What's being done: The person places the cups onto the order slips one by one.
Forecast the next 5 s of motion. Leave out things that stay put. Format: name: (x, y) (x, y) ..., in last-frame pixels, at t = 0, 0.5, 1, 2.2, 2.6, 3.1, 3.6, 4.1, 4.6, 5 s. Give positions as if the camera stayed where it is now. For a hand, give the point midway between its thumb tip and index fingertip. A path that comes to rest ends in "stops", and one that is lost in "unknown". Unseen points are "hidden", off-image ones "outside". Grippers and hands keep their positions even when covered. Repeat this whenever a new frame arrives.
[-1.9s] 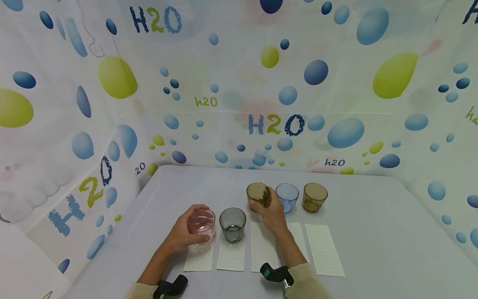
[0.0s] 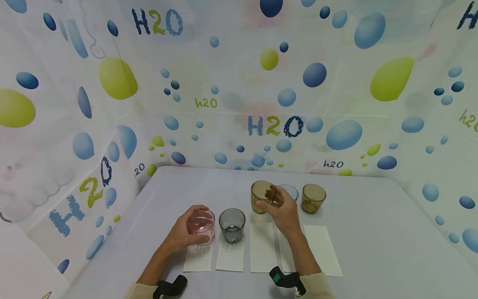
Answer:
amber glass cup: (262, 196) (263, 200) (264, 204) (265, 216) (264, 220) (264, 225) (264, 228) stops
right hand: (259, 194) (259, 198) (260, 202) (261, 213) (261, 216) (260, 221) (259, 224) stops

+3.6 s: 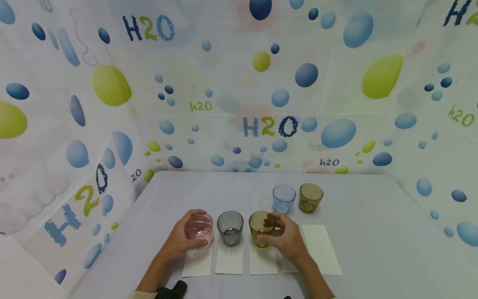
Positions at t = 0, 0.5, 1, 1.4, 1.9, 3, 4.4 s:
right hand: (257, 225) (257, 227) (256, 228) (256, 227) (257, 221) (279, 199) (281, 191)

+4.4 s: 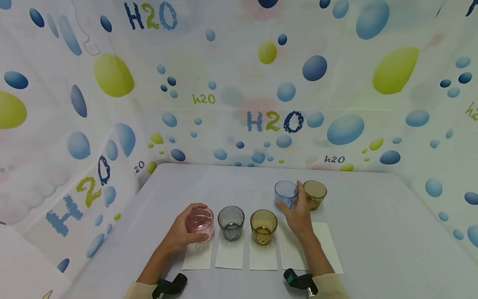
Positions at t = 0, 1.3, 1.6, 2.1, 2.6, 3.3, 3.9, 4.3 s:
blue glass cup: (286, 194) (285, 195) (287, 194) (289, 193) (293, 198) (296, 203) (294, 212) (292, 219)
right hand: (283, 191) (282, 193) (284, 193) (287, 192) (290, 195) (292, 201) (292, 209) (290, 217)

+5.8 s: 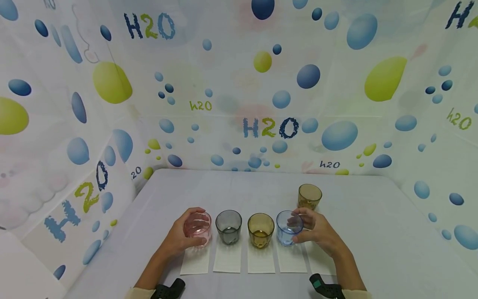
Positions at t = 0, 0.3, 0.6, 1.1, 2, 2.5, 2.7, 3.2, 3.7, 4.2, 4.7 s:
right hand: (287, 226) (287, 227) (288, 227) (292, 217) (301, 197) (305, 192) (304, 190) (307, 187) (310, 187) (309, 191) (306, 194)

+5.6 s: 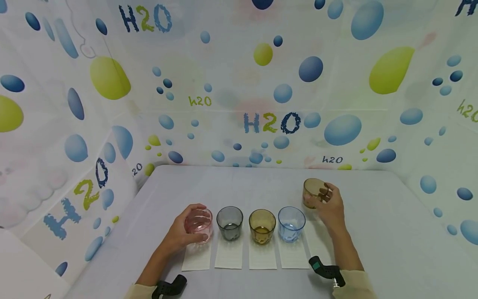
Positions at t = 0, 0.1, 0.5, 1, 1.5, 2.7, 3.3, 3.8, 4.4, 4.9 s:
amber glass cup: (314, 193) (314, 191) (315, 187) (318, 188) (322, 188) (325, 201) (325, 211) (322, 220) (322, 223) (324, 224)
right hand: (312, 189) (312, 188) (314, 183) (317, 183) (321, 182) (322, 197) (320, 209) (317, 217) (318, 222) (318, 222)

